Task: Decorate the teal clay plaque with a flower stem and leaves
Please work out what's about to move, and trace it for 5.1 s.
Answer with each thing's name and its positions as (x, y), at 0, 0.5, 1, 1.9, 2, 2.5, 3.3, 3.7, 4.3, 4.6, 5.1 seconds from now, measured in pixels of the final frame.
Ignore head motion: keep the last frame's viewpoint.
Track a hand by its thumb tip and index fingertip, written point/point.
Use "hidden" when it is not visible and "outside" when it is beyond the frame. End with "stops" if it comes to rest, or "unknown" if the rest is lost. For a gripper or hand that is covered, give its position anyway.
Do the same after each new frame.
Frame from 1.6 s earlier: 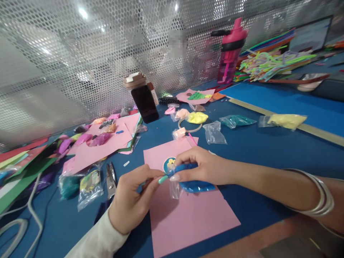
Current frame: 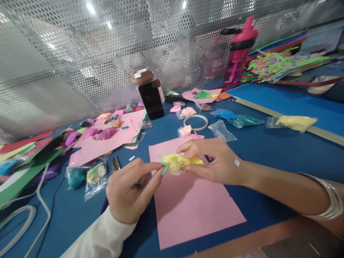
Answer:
small bag of bright yellow clay: (181, 161) (182, 159) (183, 163) (211, 114) stops
teal-green clay lump: hidden hidden hidden hidden hidden (176, 174) hidden hidden hidden hidden (172, 164)
left hand: (158, 171)/(161, 168) (163, 169)/(163, 164) (164, 172)/(165, 172) (159, 164)/(160, 160) (163, 170)/(166, 167) (176, 179)/(176, 179) (170, 179)/(176, 164) (171, 173)/(178, 154) (172, 180)/(179, 176) (174, 179)/(178, 162) (163, 167)/(167, 165)
right hand: (182, 168)/(186, 162) (185, 163)/(185, 161) (184, 170)/(183, 162) (203, 118)/(198, 110) (186, 147)/(178, 142) (175, 186)/(168, 183) (179, 169)/(192, 180) (180, 172)/(182, 189) (179, 175)/(180, 190) (175, 172)/(180, 183) (178, 162)/(178, 178)

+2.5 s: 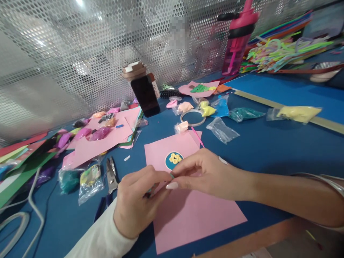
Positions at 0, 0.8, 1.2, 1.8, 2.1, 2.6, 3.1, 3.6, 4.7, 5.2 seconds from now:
teal-green clay lump: (171, 176) hidden hidden hidden hidden (167, 165) (171, 170) stops
left hand: (172, 181)/(171, 181) (165, 181)/(171, 165) (165, 175)/(173, 154) (167, 183)/(174, 178) (170, 181)/(173, 163) (157, 169)/(162, 167) (165, 174)/(175, 166) (163, 171)/(168, 157) (162, 169)/(168, 158) (159, 166)/(166, 161)
right hand: (170, 189)/(163, 186) (174, 170)/(188, 182) (174, 175)/(177, 193) (173, 179)/(175, 193) (169, 174)/(175, 185) (172, 163)/(172, 181) (171, 180)/(171, 191) (173, 190)/(158, 182) (174, 186)/(159, 183) (172, 187)/(160, 186)

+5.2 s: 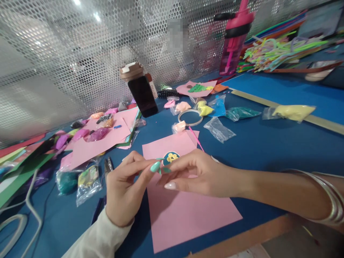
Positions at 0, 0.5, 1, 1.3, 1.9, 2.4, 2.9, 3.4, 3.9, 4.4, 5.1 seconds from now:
teal-green clay lump: (165, 170) (166, 168) (166, 174) (168, 170) (169, 168) (167, 171) (167, 167) (164, 167) (164, 165) (156, 158) (148, 164)
left hand: (155, 166)/(162, 161) (156, 168)/(163, 162) (156, 170)/(164, 168) (162, 173)/(170, 164) (162, 172)/(170, 166) (162, 173)/(168, 165) (160, 171)/(169, 165) (157, 168)/(164, 157) (158, 169)/(166, 163) (149, 164)/(155, 162) (147, 166)/(158, 150)
right hand: (168, 187)/(157, 186) (172, 182)/(156, 186) (164, 184)/(156, 191) (167, 186)/(153, 184) (166, 185)/(155, 186) (168, 188)/(155, 186) (166, 188)/(157, 186) (168, 185)/(154, 179) (166, 187)/(157, 184) (172, 148)/(167, 161) (178, 135)/(184, 148)

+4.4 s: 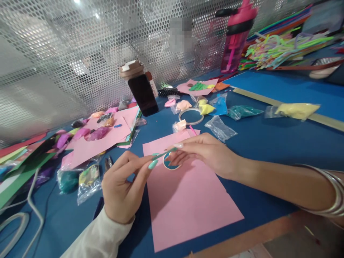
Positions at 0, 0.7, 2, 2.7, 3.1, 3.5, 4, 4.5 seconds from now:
pink paper sheet: (189, 188) (189, 188) (188, 174) (177, 161) stops
teal clay plaque with yellow flower: (173, 160) (173, 160) (174, 153) (169, 142) stops
teal-green clay lump: (156, 158) (148, 164) hidden (160, 178) (160, 170) (165, 172) (157, 166) (158, 155)
tiny teal-green clay piece: hidden hidden hidden (176, 160) (172, 159) (170, 164) (171, 161) (168, 170)
left hand: (149, 164)/(155, 161) (147, 166)/(159, 149) (186, 222)/(195, 189) (161, 180)/(162, 167) (159, 176)/(159, 165) (162, 179)/(166, 168) (155, 171)/(160, 162) (161, 178)/(173, 165)
right hand: (172, 148)/(167, 161) (178, 134)/(185, 147) (179, 140)/(175, 139) (170, 159)/(170, 160) (173, 164)/(168, 155) (173, 166)/(170, 170) (172, 166)/(171, 164) (169, 173)/(169, 176)

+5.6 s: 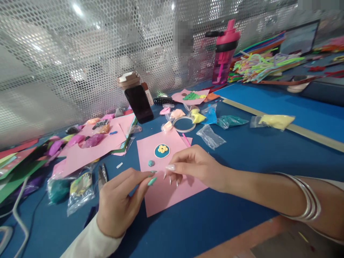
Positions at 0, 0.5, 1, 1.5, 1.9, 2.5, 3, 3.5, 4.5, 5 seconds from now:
tiny teal-green clay piece: (152, 176) (153, 173) (153, 179) (152, 180) (155, 183) (156, 182) stops
left hand: (149, 180)/(154, 180) (150, 178)/(159, 171) (152, 181)/(155, 180) (150, 179)/(159, 170) (156, 185)/(160, 180) (153, 182)/(157, 179) (151, 180)/(159, 167) (152, 183)/(160, 177) stops

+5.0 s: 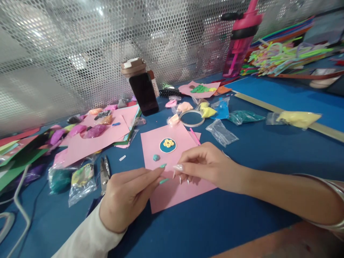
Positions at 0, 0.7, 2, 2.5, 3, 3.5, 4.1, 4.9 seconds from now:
left hand: (159, 180)/(166, 174) (160, 176)/(161, 174) (164, 183)/(169, 184) (164, 185)/(168, 186) (162, 182)/(170, 179) (162, 197)/(174, 183) (174, 230)/(172, 193) (171, 228)/(165, 198)
right hand: (177, 169)/(178, 181) (177, 169)/(178, 180) (177, 168)/(179, 181) (178, 168)/(179, 181) (182, 184)/(175, 172) (185, 191)/(170, 169) (184, 191)/(173, 170) (183, 193)/(173, 169)

